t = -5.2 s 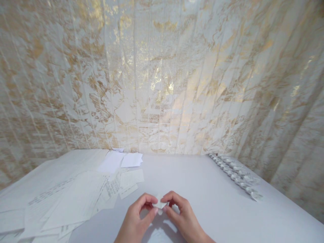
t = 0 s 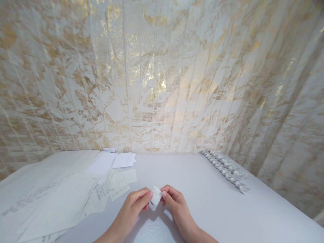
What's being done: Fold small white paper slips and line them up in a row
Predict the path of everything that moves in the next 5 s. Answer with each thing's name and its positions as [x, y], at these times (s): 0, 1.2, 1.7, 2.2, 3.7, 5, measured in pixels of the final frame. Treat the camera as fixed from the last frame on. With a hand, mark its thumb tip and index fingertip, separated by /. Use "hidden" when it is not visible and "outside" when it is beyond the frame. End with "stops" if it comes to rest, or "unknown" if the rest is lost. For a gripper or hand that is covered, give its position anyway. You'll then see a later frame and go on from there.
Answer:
small folded white paper slip: [156, 196] [155, 203] [155, 203] [156, 201] [157, 201] [154, 193]
left hand: [154, 191]/[148, 208] [158, 195]/[155, 209] [158, 197]/[157, 213] [160, 198]/[159, 212] [157, 196]/[156, 209] [149, 189]/[148, 195]
right hand: [161, 193]/[160, 200] [157, 206]/[154, 207] [158, 200]/[159, 208] [158, 199]/[158, 200] [158, 199]/[158, 196] [159, 195]/[160, 198]

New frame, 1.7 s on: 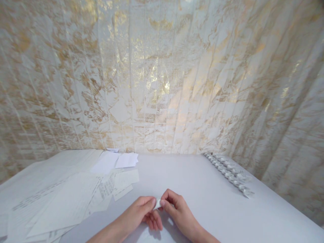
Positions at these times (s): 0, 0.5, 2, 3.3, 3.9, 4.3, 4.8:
small folded white paper slip: [157, 204] [159, 201] [159, 201] [156, 194] [156, 200] stops
left hand: [161, 197]/[160, 213] [163, 199]/[162, 213] [160, 197]/[158, 209] [152, 189]/[150, 195] [159, 198]/[158, 212] [157, 194]/[155, 216] [156, 192]/[150, 216]
right hand: [160, 200]/[161, 209] [161, 200]/[160, 200] [161, 200]/[160, 197] [161, 196]/[162, 198] [158, 202]/[159, 213] [162, 201]/[159, 209] [164, 200]/[161, 205]

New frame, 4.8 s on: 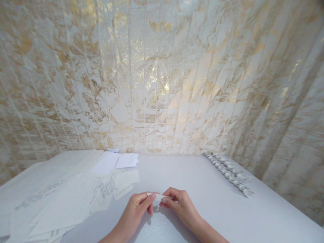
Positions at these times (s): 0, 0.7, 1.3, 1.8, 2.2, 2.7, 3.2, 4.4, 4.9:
small folded white paper slip: [157, 198] [158, 198] [159, 203] [159, 204] [160, 202] [156, 203] hidden hidden [252, 185]
left hand: [156, 192]/[151, 216] [152, 199]/[154, 202] [149, 208]/[154, 203] [146, 202]/[153, 198] [148, 204]/[155, 197] [150, 203]/[155, 198] [153, 204]/[155, 207] [152, 208]/[157, 209] [75, 221]/[79, 194]
right hand: [164, 200]/[161, 205] [165, 197]/[161, 196] [167, 203]/[159, 195] [168, 207]/[158, 192] [168, 209]/[159, 196] [160, 205]/[158, 207] [229, 172]/[228, 176] [234, 177]/[225, 175] [172, 225]/[161, 228]

